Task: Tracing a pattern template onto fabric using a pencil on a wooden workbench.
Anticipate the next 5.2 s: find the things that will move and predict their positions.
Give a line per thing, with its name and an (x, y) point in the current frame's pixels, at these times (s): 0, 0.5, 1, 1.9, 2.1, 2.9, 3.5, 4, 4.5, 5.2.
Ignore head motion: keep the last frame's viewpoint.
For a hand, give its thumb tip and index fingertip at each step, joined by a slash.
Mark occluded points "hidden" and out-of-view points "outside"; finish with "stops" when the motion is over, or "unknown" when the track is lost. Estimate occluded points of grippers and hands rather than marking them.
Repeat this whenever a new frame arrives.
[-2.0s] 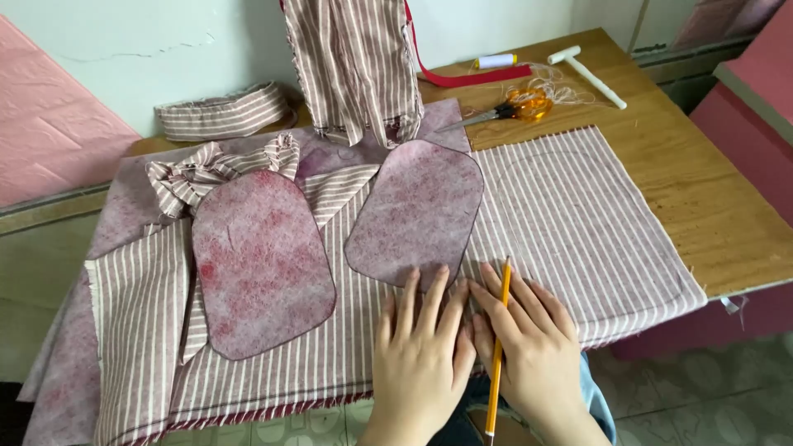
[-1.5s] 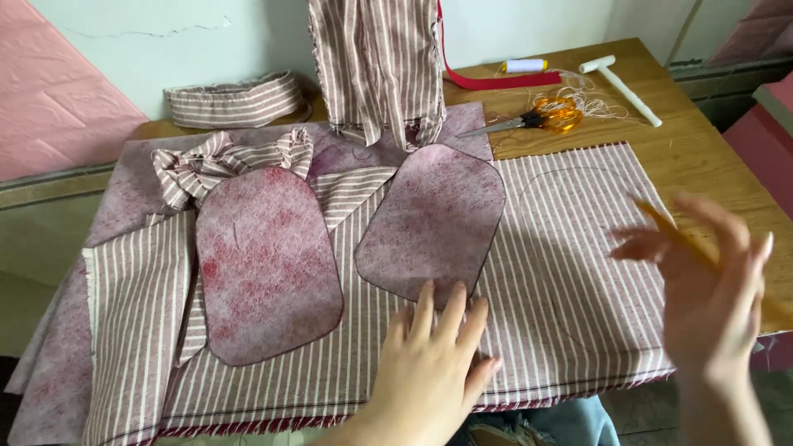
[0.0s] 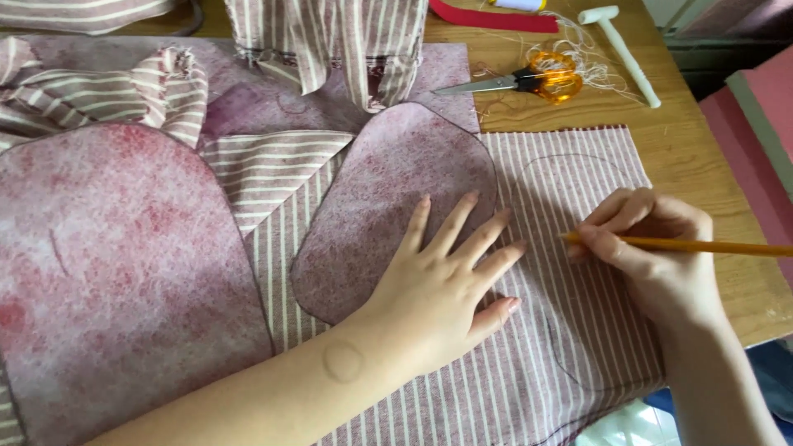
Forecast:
yellow-orange pencil: (688, 245) (695, 258) (673, 261) (677, 260) (689, 260) (686, 262) (682, 297) (680, 298) (708, 293) outside
left hand: (524, 310)/(524, 246) (524, 311)/(525, 246) (525, 313)/(526, 245) (523, 312)/(512, 247) (522, 314)/(510, 272) (523, 321)/(499, 289) (526, 321)/(502, 281) (524, 321)/(503, 279) (524, 319)/(507, 274) (520, 314)/(499, 284)
right hand: (584, 235)/(612, 246) (574, 237)/(585, 265) (575, 237)/(590, 271) (670, 214)/(596, 267) (696, 213)/(601, 265) (686, 223)/(583, 265) (576, 261)/(611, 304) (575, 271)/(613, 311) (629, 261)/(626, 287) outside/(783, 257)

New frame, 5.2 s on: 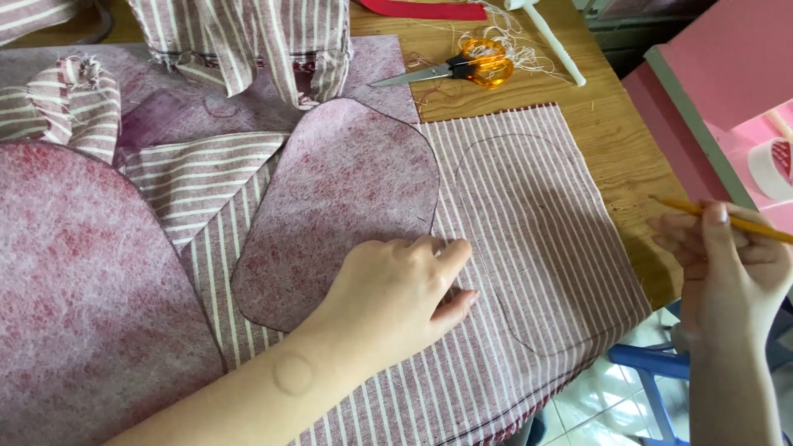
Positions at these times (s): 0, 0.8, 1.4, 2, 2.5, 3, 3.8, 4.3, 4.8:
yellow-orange pencil: (746, 225) (748, 208) (739, 214) (722, 218) (718, 220) (718, 219) (718, 219) (739, 230) (727, 230)
right hand: (713, 205)/(698, 209) (655, 197)/(671, 207) (646, 184)/(643, 213) (614, 185)/(646, 227) (621, 200)/(653, 233) (625, 206)/(660, 240) (624, 203)/(656, 239) (644, 188)/(670, 231) (626, 200)/(660, 244)

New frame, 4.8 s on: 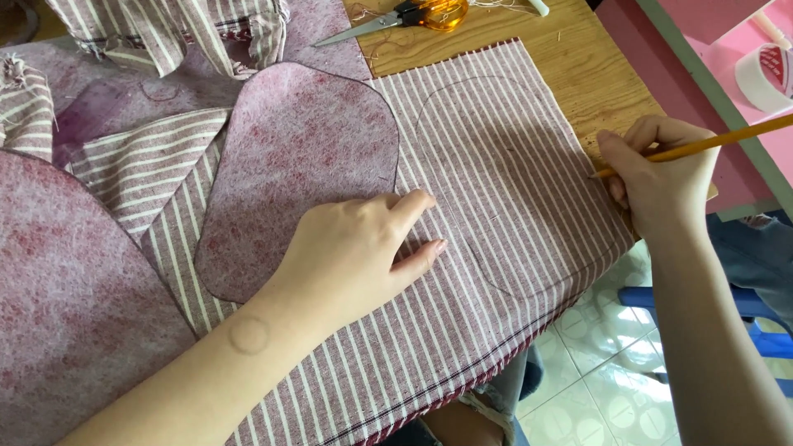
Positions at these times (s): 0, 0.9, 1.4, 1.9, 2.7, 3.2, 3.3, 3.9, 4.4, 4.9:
yellow-orange pencil: (703, 145) (706, 149) (714, 157) (712, 157) (726, 160) (718, 170) (719, 170) (724, 175) (730, 186) (727, 185)
right hand: (598, 130)/(634, 171) (609, 152)/(645, 178) (611, 137)/(646, 184) (616, 153)/(649, 184) (631, 154)/(663, 187) (613, 143)/(643, 190) (614, 144)/(644, 192) (625, 173)/(659, 200) (634, 157)/(667, 205) (632, 167)/(662, 208)

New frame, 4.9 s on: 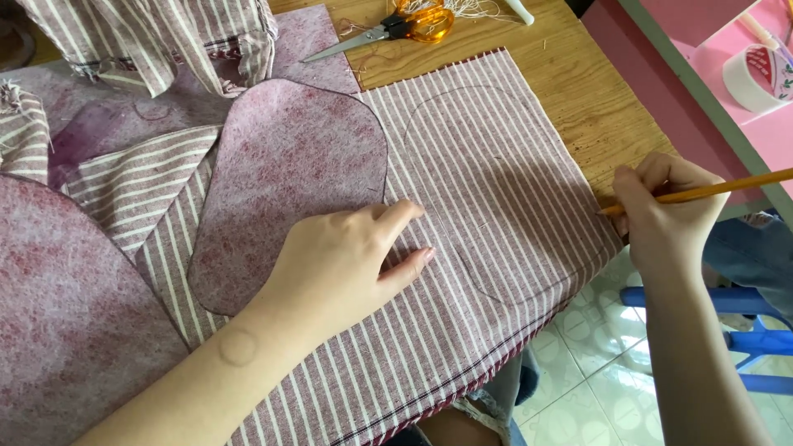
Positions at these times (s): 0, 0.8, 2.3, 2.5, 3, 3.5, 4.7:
yellow-orange pencil: (711, 190) (713, 188) (717, 185) (715, 187) (715, 185) (723, 184) (723, 155)
left hand: (427, 253)/(414, 215) (426, 252)/(416, 212) (425, 253)/(416, 215) (425, 253)/(416, 215) (426, 254)/(416, 214) (426, 252)/(416, 215) (598, 234)/(578, 162)
right hand: (619, 173)/(648, 213) (621, 188)/(661, 216) (627, 179)/(648, 211) (621, 186)/(658, 216) (623, 184)/(651, 213) (689, 133)/(643, 191) (642, 150)/(655, 194)

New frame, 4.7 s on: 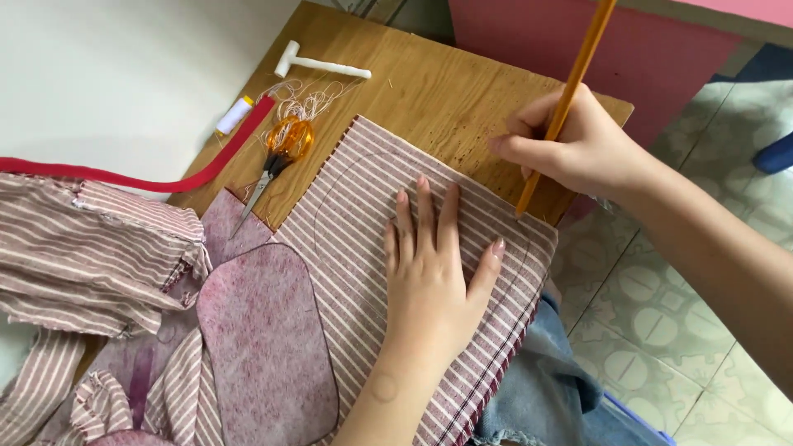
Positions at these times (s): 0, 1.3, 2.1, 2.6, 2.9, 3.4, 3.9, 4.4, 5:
yellow-orange pencil: (566, 99) (556, 107) (549, 102) (529, 88) (527, 87) (531, 84) (528, 84) (496, 66) (490, 74)
right hand: (487, 145)/(531, 173) (493, 140)/(547, 156) (467, 123)/(516, 154) (463, 132)/(500, 153) (460, 128)/(494, 151) (454, 126)/(496, 148) (452, 127)/(503, 146) (433, 104)/(463, 125) (443, 115)/(490, 121)

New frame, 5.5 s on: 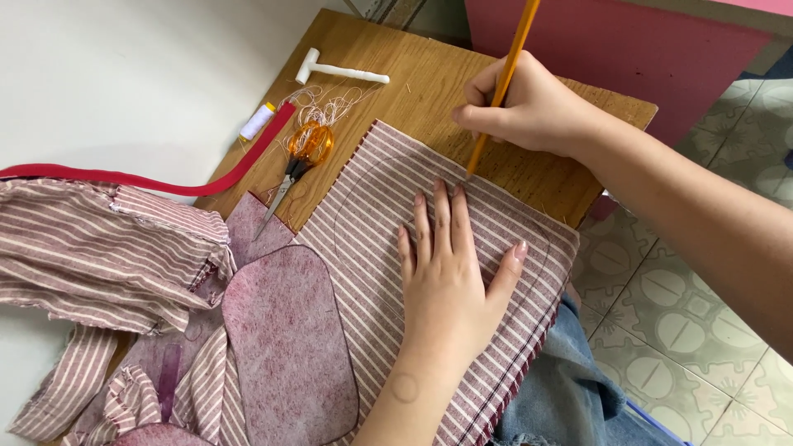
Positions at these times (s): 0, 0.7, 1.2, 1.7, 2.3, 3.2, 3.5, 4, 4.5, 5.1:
yellow-orange pencil: (507, 76) (508, 73) (472, 54) (473, 69) (471, 72) (472, 64) (473, 60) (473, 60) (470, 69) (475, 60)
right hand: (456, 116)/(496, 128) (446, 116)/(477, 135) (410, 101)/(456, 115) (450, 123)/(490, 108) (446, 120)/(478, 121) (428, 109)/(473, 113) (418, 107)/(447, 123) (417, 104)/(447, 121) (407, 114)/(443, 120) (413, 111)/(451, 120)

